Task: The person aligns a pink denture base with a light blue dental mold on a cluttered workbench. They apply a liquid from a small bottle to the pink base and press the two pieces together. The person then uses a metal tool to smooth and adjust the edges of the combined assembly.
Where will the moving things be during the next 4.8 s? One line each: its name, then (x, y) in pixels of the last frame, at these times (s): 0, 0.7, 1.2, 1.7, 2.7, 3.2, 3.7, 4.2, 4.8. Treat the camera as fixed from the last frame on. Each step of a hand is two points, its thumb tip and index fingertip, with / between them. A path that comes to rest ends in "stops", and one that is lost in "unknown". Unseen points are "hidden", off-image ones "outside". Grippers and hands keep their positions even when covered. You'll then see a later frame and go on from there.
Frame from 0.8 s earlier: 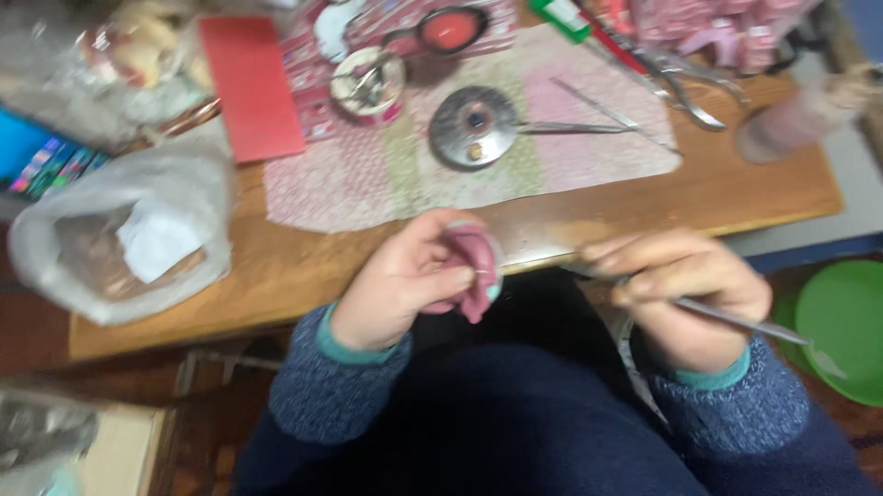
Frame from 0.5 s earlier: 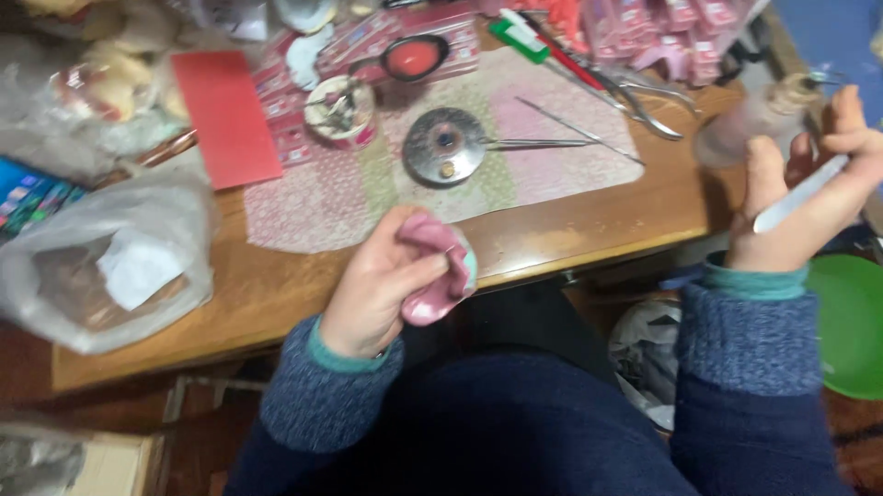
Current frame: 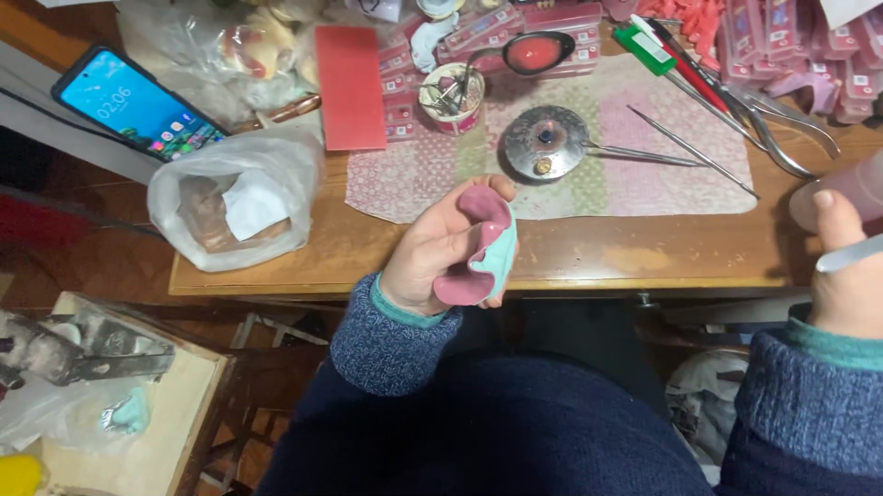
pink denture base on light blue dental mold: (480, 248) (487, 239) (483, 222) (495, 214) (530, 237) (524, 232) (525, 235) (532, 239) (536, 243)
metal wax knife with flat handle: (858, 251) (637, 305) (627, 299) (621, 295) outside (788, 320) (642, 296) (656, 269) (645, 304)
translucent plastic bottle with nozzle: (850, 193) (572, 274) (567, 271) (566, 265) outside (831, 165) stops
left hand: (489, 226)/(512, 195) (486, 218)/(500, 184) (473, 195)/(480, 164) (478, 190)/(481, 155) (530, 238)/(528, 204) (526, 227)/(527, 195) (527, 229)/(531, 200) (534, 233)/(522, 203) (539, 238)/(525, 207)
right hand: (821, 202)/(832, 193) (574, 318)/(629, 279) (560, 302)/(623, 276) (556, 289)/(615, 278) (825, 196)/outside (789, 292)/(740, 247) (591, 278)/(599, 260) (610, 266)/(627, 257) (590, 289)/(620, 284)

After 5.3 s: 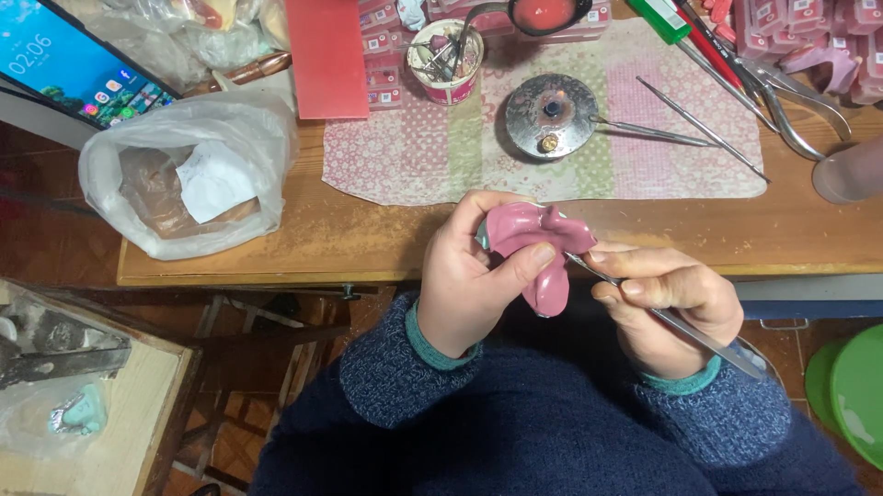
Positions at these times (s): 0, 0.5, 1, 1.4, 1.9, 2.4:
pink denture base on light blue dental mold: (539, 251) (530, 255) (527, 261) (527, 262) (519, 261) (518, 261)
left hand: (543, 250)/(530, 211) (532, 256)/(523, 210) (529, 260)/(536, 221) (529, 261)/(541, 228) (523, 260)/(536, 224) (521, 259)/(531, 220)

